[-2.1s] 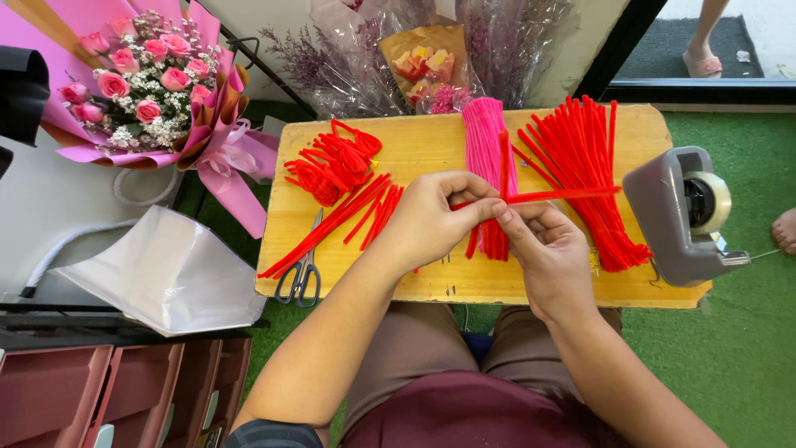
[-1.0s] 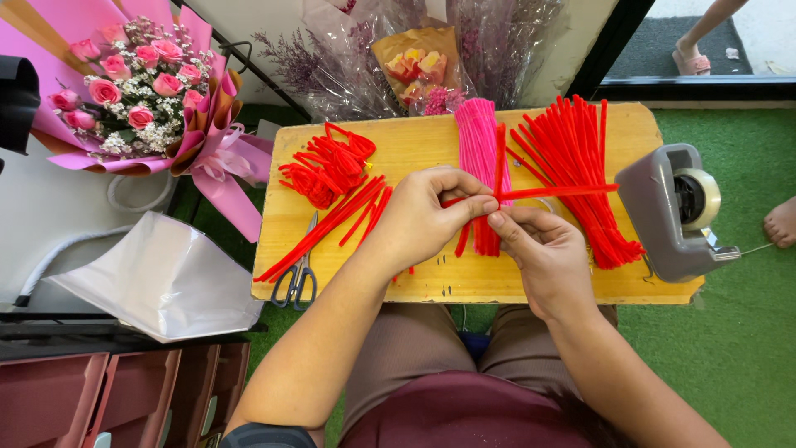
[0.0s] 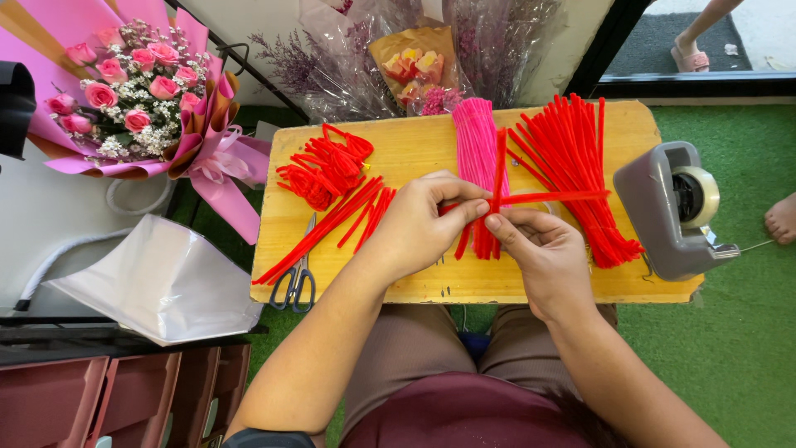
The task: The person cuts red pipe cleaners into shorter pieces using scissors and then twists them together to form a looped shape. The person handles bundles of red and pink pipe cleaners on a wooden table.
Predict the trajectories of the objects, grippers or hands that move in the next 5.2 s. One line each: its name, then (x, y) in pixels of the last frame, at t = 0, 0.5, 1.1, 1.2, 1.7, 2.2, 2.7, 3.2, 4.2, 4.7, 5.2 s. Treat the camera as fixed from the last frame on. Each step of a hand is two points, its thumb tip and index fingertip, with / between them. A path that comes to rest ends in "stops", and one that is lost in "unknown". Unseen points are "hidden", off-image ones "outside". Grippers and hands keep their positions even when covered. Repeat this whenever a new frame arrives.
red pipe cleaner petal (long stem with short pieces twisted on): (493, 208) (492, 209) (486, 213) (484, 215) (486, 227) (494, 223) (490, 229) (494, 250) stops
left hand: (485, 205)/(492, 196) (492, 220)/(491, 208) (488, 215)/(490, 207) (484, 214)/(486, 207) (489, 228)/(488, 220) (493, 222)/(488, 219) (485, 228)/(482, 224) (496, 250)/(499, 241) (492, 255)/(490, 248) (492, 252)/(492, 243) (491, 250)/(490, 241)
right hand: (490, 219)/(496, 214) (486, 219)/(494, 213) (477, 237)/(498, 217) (487, 233)/(508, 201) (502, 223)/(496, 217) (503, 223)/(507, 217) (509, 237)/(503, 217) (499, 255)/(502, 242) (500, 253)/(504, 233) (504, 248)/(503, 243) (501, 251)/(500, 247)

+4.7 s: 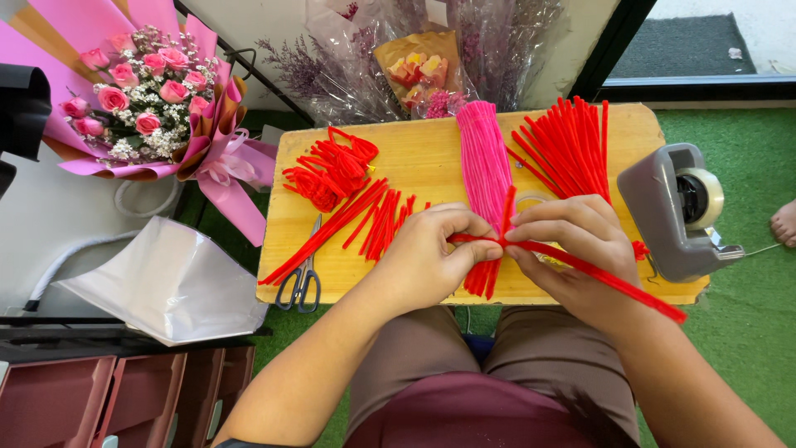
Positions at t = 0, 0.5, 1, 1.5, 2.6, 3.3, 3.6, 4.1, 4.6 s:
red pipe cleaner petal (long stem with short pieces twisted on): (498, 246) (497, 246) (500, 235) (495, 233) (506, 239) (547, 203) (494, 230) (471, 235) (479, 246)
left hand: (498, 250)/(498, 242) (497, 249)/(495, 240) (497, 238)/(492, 233) (483, 226)/(485, 219) (487, 234)/(491, 229) (380, 201)/(381, 203) (440, 205)/(440, 191) (469, 226)/(468, 223) (481, 231)/(478, 232)
right hand: (510, 246)/(509, 241) (507, 249)/(506, 245) (500, 233)/(498, 233) (498, 233)/(500, 229) (493, 233)/(498, 228) (559, 185)/(559, 190) (475, 240)/(503, 189) (503, 249)/(510, 249) (497, 228)/(497, 234)

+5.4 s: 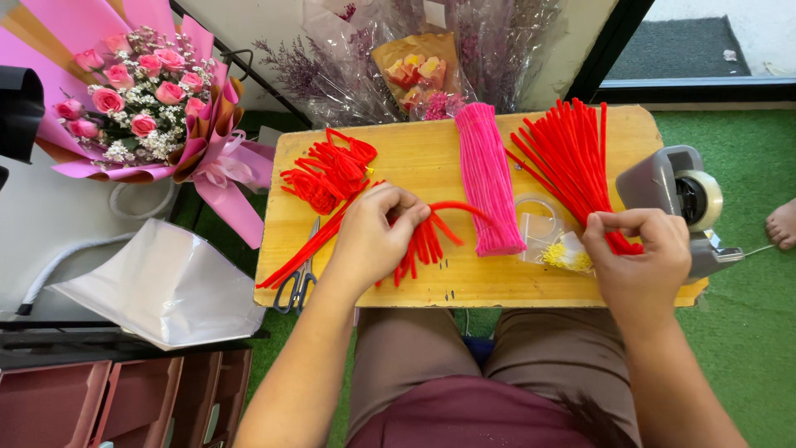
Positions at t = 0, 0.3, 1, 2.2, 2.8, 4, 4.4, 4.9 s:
red pipe cleaner petal (long stem with short pieces twisted on): (425, 227) (474, 247) (492, 215) (489, 240) (492, 238) (491, 238) (482, 225) (488, 224)
left hand: (426, 210)/(418, 219) (478, 236)/(475, 229) (495, 226)/(490, 189) (487, 225)/(486, 212) (480, 245)/(481, 233) (506, 261)/(501, 254) (494, 248)/(487, 249) (501, 249)/(495, 244)
right hand: (596, 217)/(606, 228) (483, 259)/(486, 213) (519, 219)/(500, 188) (489, 231)/(488, 222) (492, 221)/(495, 214) (485, 222)/(495, 210) (497, 242)/(501, 230) (498, 240)/(505, 232)

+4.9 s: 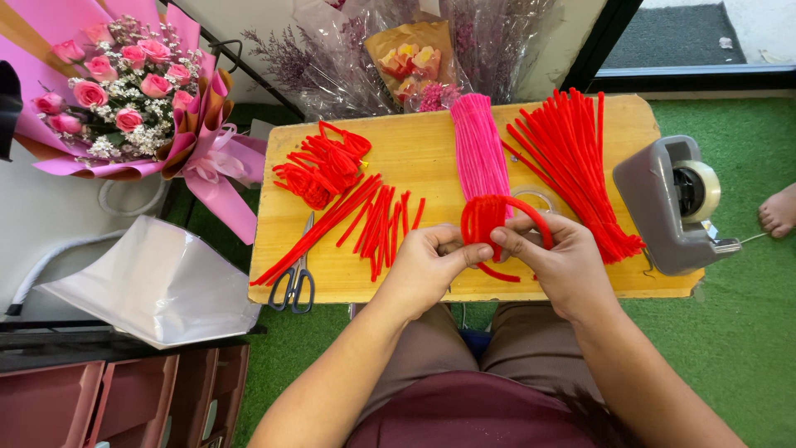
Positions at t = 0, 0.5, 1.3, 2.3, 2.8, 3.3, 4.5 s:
red pipe cleaner petal (long stem with short pieces twisted on): (485, 220) (482, 218) (476, 214) (485, 220) (489, 224) (500, 219) (502, 216)
left hand: (498, 246)/(492, 241) (498, 243)/(491, 243) (489, 236)/(476, 247) (500, 244)/(493, 245) (489, 255)/(486, 255) (476, 239)/(467, 195) (491, 262)/(481, 258)
right hand: (495, 237)/(502, 229) (490, 235)/(498, 226) (479, 247)/(486, 240) (479, 259)/(503, 253) (487, 300)/(468, 238) (501, 297)/(482, 214) (495, 283)/(482, 210)

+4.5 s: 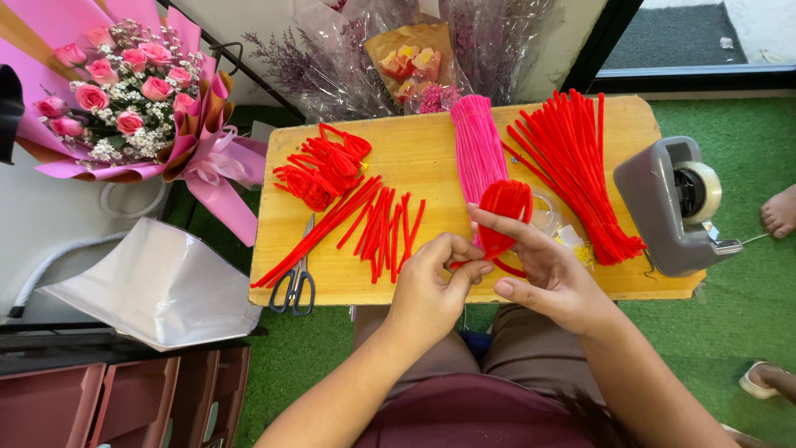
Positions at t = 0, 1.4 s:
left hand: (491, 263)/(481, 259) (501, 236)/(487, 227)
right hand: (495, 284)/(482, 211) (517, 279)/(492, 193)

